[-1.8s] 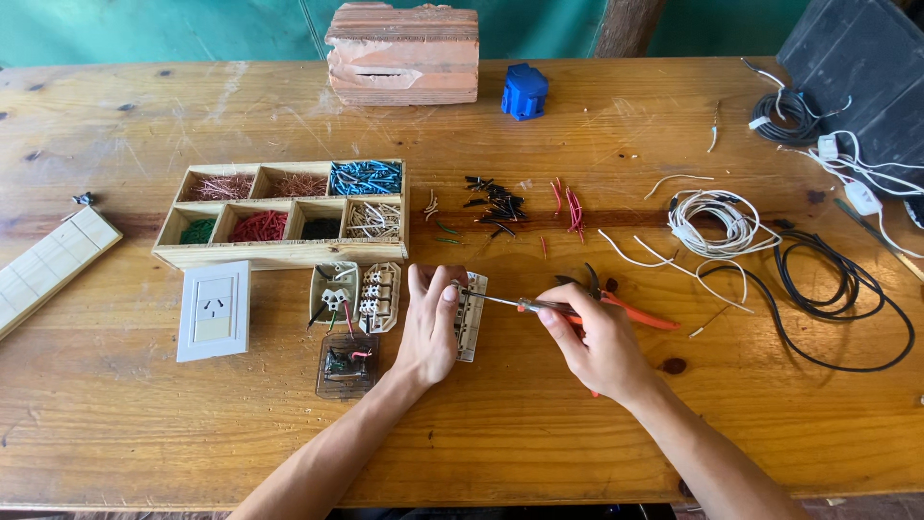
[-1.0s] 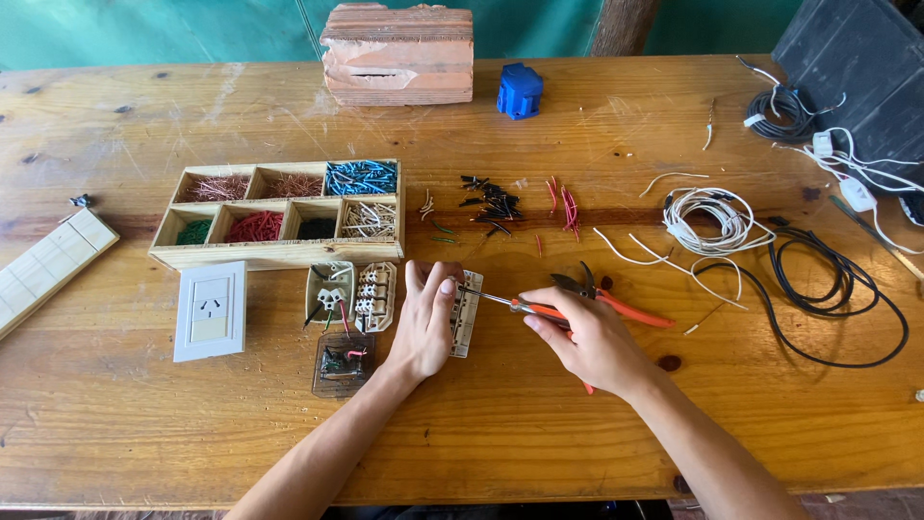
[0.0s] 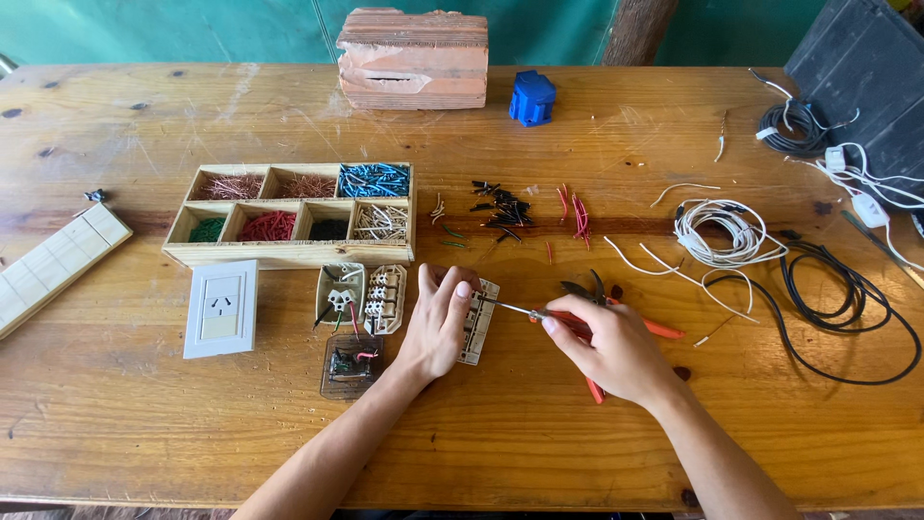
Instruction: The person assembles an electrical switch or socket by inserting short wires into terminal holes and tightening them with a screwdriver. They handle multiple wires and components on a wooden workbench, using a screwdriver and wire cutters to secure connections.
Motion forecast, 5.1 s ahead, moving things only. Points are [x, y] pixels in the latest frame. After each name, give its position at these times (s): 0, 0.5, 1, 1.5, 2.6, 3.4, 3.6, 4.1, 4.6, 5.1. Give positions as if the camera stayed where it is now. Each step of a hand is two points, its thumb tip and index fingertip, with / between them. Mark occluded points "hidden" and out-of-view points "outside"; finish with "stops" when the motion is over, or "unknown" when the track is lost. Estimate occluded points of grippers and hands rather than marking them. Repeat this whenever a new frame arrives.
red-handled screwdriver: [539, 315] [555, 288] [536, 306] [526, 312] stops
beige rectangular switch module: [475, 321] [476, 328] [478, 341] [479, 342] [489, 347] stops
left hand: [461, 285]/[476, 288] [458, 277]/[484, 299] [489, 294]/[475, 321] [493, 299]/[482, 309] [485, 300]/[488, 271] [469, 296]/[490, 295] [475, 303]/[498, 304] [471, 298]/[494, 301] [475, 293]/[491, 293] [482, 297]/[487, 300]
right hand: [552, 321]/[540, 318] [569, 298]/[563, 291] [535, 316]/[540, 300] [527, 328]/[535, 305] [508, 367]/[511, 322] [535, 329]/[531, 304] [533, 332]/[528, 310] [531, 334]/[526, 322] [533, 265]/[528, 256] [512, 206]/[512, 192]

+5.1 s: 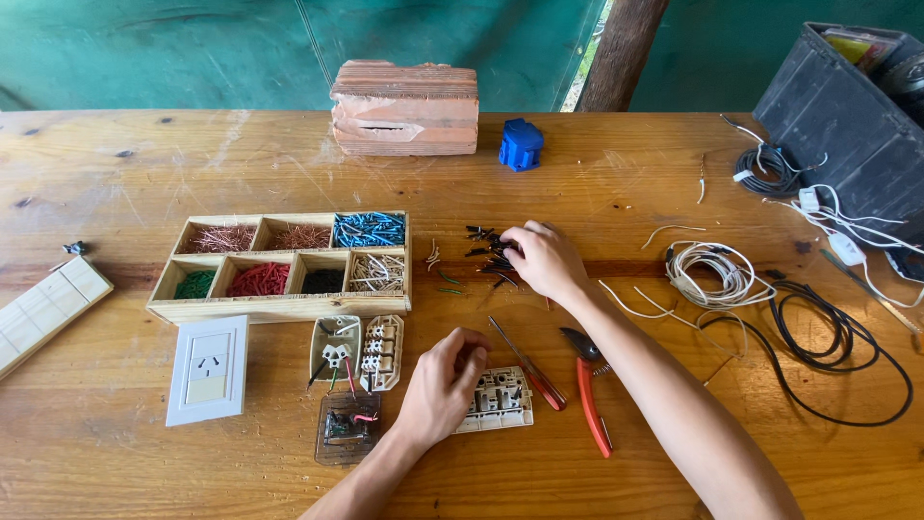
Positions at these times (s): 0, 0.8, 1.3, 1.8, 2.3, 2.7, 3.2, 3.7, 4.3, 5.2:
short black wire piece: hidden hidden hidden [482, 271] [491, 312] [508, 294] stops
black wire with stripped ends: hidden hidden hidden hidden hidden hidden hidden hidden [498, 290] [494, 328]
left hand: [482, 351]/[487, 352] [483, 353]/[486, 358] [480, 353]/[482, 356] [473, 344]/[477, 349] [471, 339]/[473, 339] [476, 343]/[478, 346] stops
right hand: [505, 251]/[505, 237] [509, 255]/[509, 250] [475, 263]/[478, 252] [489, 271]/[484, 262] [491, 316]/[486, 307] [508, 297]/[500, 287] [515, 282]/[508, 271] [486, 269]/[491, 264] [499, 283]/[495, 271] [498, 314]/[492, 304]

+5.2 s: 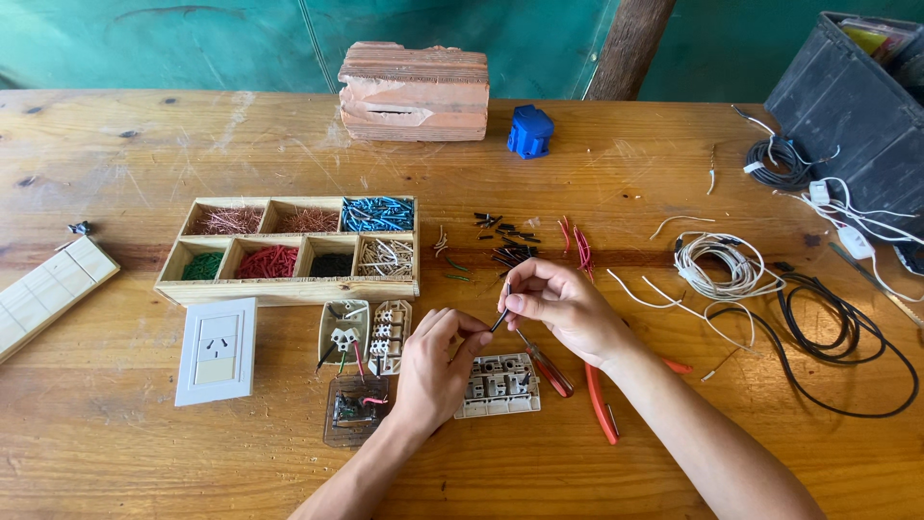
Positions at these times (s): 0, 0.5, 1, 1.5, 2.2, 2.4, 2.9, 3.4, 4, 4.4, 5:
beige rectangular switch module: [500, 386] [500, 386] [500, 386] [500, 386] [500, 386] [500, 386] [511, 370] [509, 370] [508, 366] stops
black wire with stripped ends: [502, 313] [507, 322] [494, 335] [513, 341] [545, 322] [555, 322] [521, 366] [505, 366] [495, 371] [501, 364] [499, 373]
left hand: [490, 333]/[483, 333] [487, 341]/[479, 347] [485, 335]/[480, 343] [512, 367]/[500, 373] [526, 418]/[498, 323] [502, 419]/[489, 326] [510, 396]/[495, 346] [514, 393]/[493, 349] [502, 394]/[489, 346] [501, 389]/[489, 352] [498, 386]/[488, 347]
right hand: [507, 300]/[500, 290] [507, 335]/[504, 324] [517, 347]/[510, 345] [526, 329]/[503, 309] [550, 345]/[535, 339] [560, 342]/[545, 337] [528, 366]/[519, 354] [513, 366]/[505, 354] [504, 375]/[497, 363] [508, 371]/[508, 359] [510, 378]/[503, 369]

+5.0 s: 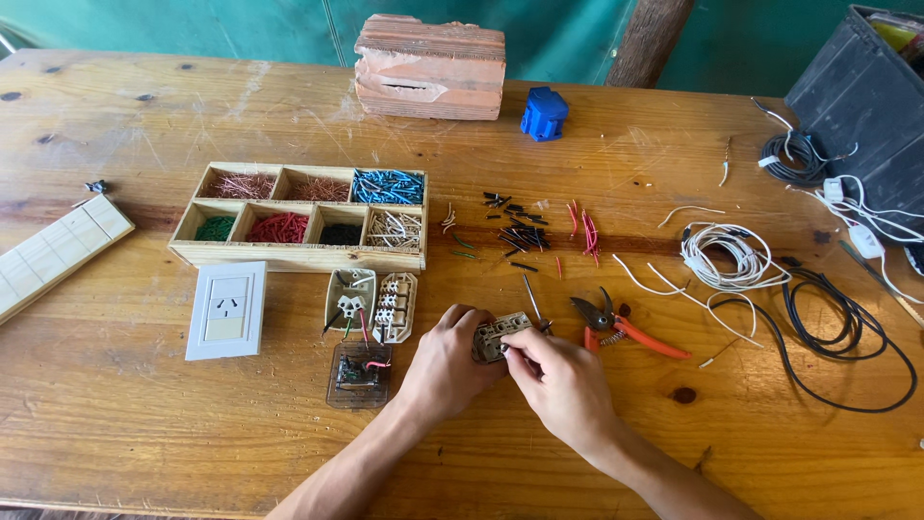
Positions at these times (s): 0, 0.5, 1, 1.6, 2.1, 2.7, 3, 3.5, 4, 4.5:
black wire with stripped ends: [501, 345] [488, 351] [487, 362] [482, 363] hidden hidden hidden hidden [492, 347] [489, 339]
left hand: [500, 361]/[491, 322] [497, 361]/[490, 323] [500, 380]/[485, 322] [499, 381]/[485, 324] [488, 361]/[492, 350] [491, 360]/[501, 349] [498, 360]/[497, 355] [489, 355]/[503, 338] [478, 353]/[480, 343] [482, 353]/[485, 354]
right hand: [512, 351]/[506, 341] [499, 355]/[496, 345] [504, 361]/[502, 348] [556, 368]/[559, 367] [515, 372]/[507, 343] [515, 371]/[508, 357] [516, 373]/[512, 363] [516, 377]/[505, 352] [518, 372]/[508, 334] [518, 373]/[508, 336]

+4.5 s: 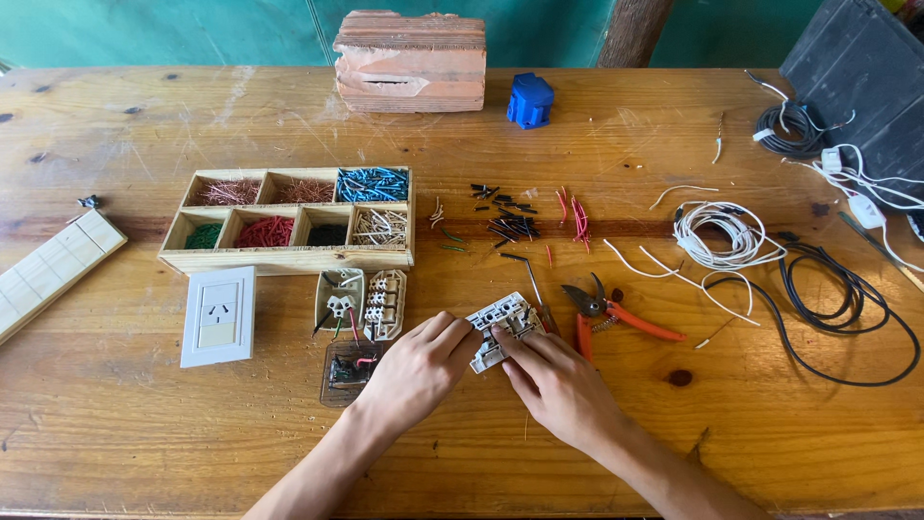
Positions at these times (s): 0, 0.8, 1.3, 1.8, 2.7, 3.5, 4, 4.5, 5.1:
red-handled screwdriver: [547, 315] [547, 315] [552, 315] [579, 307] [542, 384] [542, 343] [531, 335] stops
beige rectangular switch module: [501, 331] [503, 321] [502, 317] [502, 318] [506, 315] [479, 295] stops
black wire with stripped ends: [475, 332] [472, 321] [473, 319] [472, 318] [481, 317] [442, 301] stops
left hand: [468, 346]/[471, 347] [490, 360]/[446, 284] [490, 348]/[450, 276] [479, 331]/[462, 300] [479, 324]/[488, 314] [463, 309]/[469, 301] [461, 309]/[466, 296] [440, 318]/[465, 296] [441, 321]/[464, 294]
right hand: [505, 364]/[493, 328] [506, 364]/[498, 315] [538, 346]/[573, 331] [584, 326]/[598, 335] [556, 419]/[568, 398] [560, 358]/[569, 356] [557, 342]/[561, 358] [556, 341]/[556, 353] [547, 354]/[553, 345]

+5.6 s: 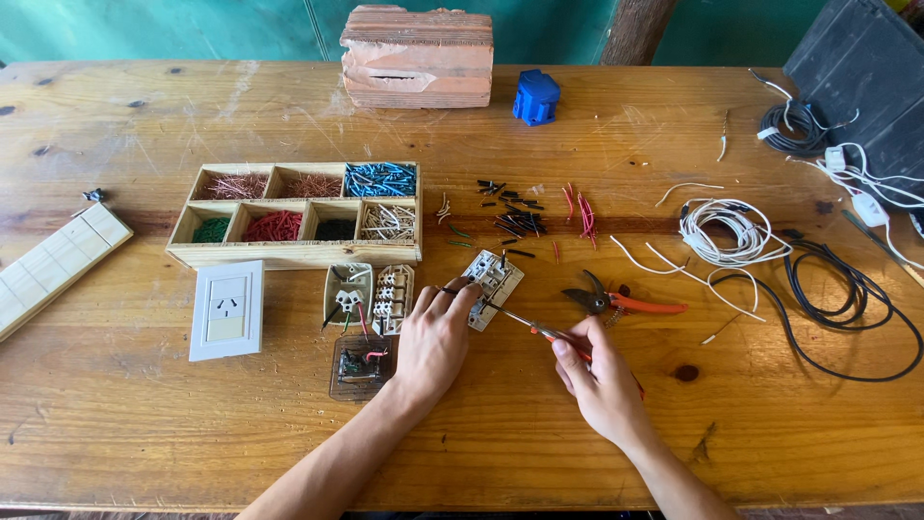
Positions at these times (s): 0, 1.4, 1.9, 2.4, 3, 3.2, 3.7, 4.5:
right hand: [557, 345]/[565, 355] [549, 344]/[555, 353] [548, 347]/[567, 342] [552, 352]/[563, 338] [542, 345]/[553, 336] [551, 331]/[558, 347] [561, 327]/[569, 358] [558, 337]/[563, 350]

